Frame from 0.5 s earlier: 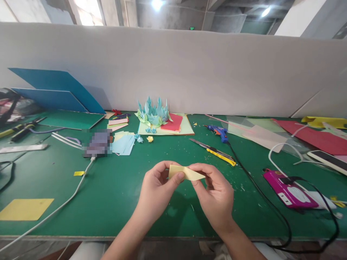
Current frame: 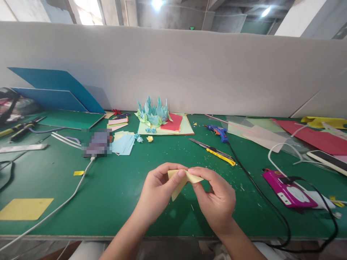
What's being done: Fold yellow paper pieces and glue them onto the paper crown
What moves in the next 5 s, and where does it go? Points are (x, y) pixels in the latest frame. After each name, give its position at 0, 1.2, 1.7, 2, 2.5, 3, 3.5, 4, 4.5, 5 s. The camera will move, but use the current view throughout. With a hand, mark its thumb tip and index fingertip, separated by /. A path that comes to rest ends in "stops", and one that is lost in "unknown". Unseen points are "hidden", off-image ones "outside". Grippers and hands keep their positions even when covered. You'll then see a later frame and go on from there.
folded pale yellow paper: (183, 180) (179, 181) (178, 180) (179, 179) (179, 178) (175, 176) (173, 177) (171, 175) (175, 174) (181, 177)
left hand: (189, 170)/(186, 173) (186, 168)/(186, 172) (187, 168)/(185, 167) (186, 171)/(184, 167) (192, 177)/(187, 167) (184, 170)/(177, 155) (184, 172)/(174, 156) (181, 168)/(175, 161) (187, 170)/(177, 164) (187, 171)/(180, 167)
right hand: (194, 174)/(188, 174) (193, 176)/(183, 175) (190, 173)/(181, 172) (189, 171)/(181, 171) (190, 171)/(184, 174) (187, 173)/(178, 166) (188, 175)/(176, 168) (187, 178)/(172, 165) (184, 170)/(183, 171) (187, 171)/(191, 175)

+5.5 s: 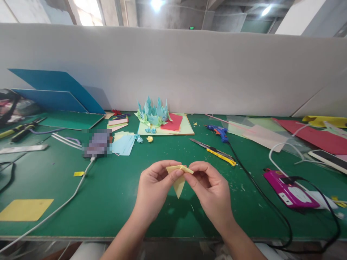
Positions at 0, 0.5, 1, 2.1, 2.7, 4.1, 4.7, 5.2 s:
folded pale yellow paper: (179, 178) (180, 178) (180, 179) (180, 181) (179, 179) (182, 179) (172, 169) (174, 171)
left hand: (185, 169)/(180, 167) (187, 169)/(181, 165) (187, 170)/(181, 168) (189, 171)/(184, 168) (192, 174)/(182, 169) (184, 174)/(185, 169) (173, 159)/(162, 157) (176, 161)/(176, 162)
right hand: (185, 172)/(189, 175) (188, 172)/(191, 176) (194, 166)/(191, 174) (188, 169)/(191, 174) (189, 171)/(191, 175) (191, 172)/(191, 179) (170, 187)/(182, 171) (184, 173)/(183, 173)

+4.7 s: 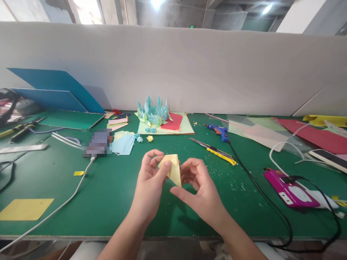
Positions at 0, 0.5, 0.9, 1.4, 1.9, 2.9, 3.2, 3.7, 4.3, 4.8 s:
left hand: (173, 159)/(163, 156) (177, 161)/(176, 162) (172, 157)/(177, 162) (173, 157)/(177, 165) (171, 157)/(176, 167) (179, 160)/(180, 167) (179, 159)/(177, 169) (177, 159)/(176, 170) (179, 160)/(179, 172) (183, 163)/(175, 173)
right hand: (171, 187)/(183, 170) (185, 172)/(184, 173) (182, 176)/(181, 172) (182, 176)/(183, 183) (181, 176)/(183, 185) (183, 174)/(185, 181) (182, 175)/(182, 184) (180, 179)/(178, 182) (178, 178)/(183, 182) (184, 174)/(191, 181)

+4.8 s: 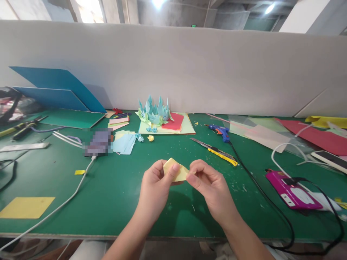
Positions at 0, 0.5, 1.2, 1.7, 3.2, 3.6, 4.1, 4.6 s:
left hand: (185, 163)/(177, 173) (182, 161)/(177, 171) (179, 161)/(165, 159) (187, 170)/(182, 165) (189, 177)/(190, 166) (190, 179)/(189, 165) (192, 180)/(190, 167) (195, 180)/(193, 168)
right hand: (186, 174)/(193, 181) (182, 176)/(185, 180) (183, 177)/(185, 186) (187, 173)/(190, 179) (186, 171)/(184, 180) (187, 170)/(186, 180) (189, 169)/(190, 176) (188, 169)/(192, 173)

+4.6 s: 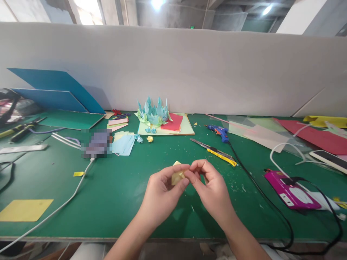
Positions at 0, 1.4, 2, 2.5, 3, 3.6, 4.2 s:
folded pale yellow paper: (178, 173) (175, 168) (183, 172) (181, 172) (179, 173) (181, 166) (180, 168)
left hand: (194, 181)/(191, 170) (184, 170)/(181, 170) (192, 176)/(182, 181) (190, 172)/(172, 165) (188, 171)/(177, 166) (184, 167)/(185, 163) (185, 167)/(184, 165)
right hand: (187, 170)/(190, 174) (186, 175)/(189, 187) (190, 177)/(191, 191) (191, 176)/(197, 195) (186, 178)/(182, 166) (187, 174)/(185, 167) (183, 177)/(185, 170)

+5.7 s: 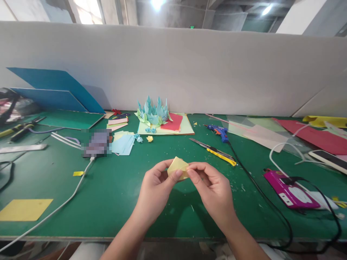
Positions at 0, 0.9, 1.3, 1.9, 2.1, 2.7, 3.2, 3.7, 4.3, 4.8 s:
folded pale yellow paper: (178, 169) (180, 170) (178, 171) (176, 169) (178, 167) (176, 171) (181, 170) (185, 170) (186, 171) (191, 178)
left hand: (188, 169)/(182, 163) (189, 172)/(182, 167) (189, 172)/(178, 167) (181, 166)/(168, 163) (180, 166)/(170, 167) (178, 165)/(177, 165) (184, 170)/(182, 168) (191, 176)/(193, 170) (187, 174)/(195, 171) (195, 174)/(194, 175)
right hand: (189, 170)/(187, 173) (188, 171)/(192, 176) (187, 171)/(192, 169) (188, 173)/(190, 176) (191, 174)/(182, 174) (185, 177)/(172, 175) (184, 176)/(179, 178) (188, 171)/(185, 178) (188, 170)/(189, 173) (190, 169)/(189, 170)

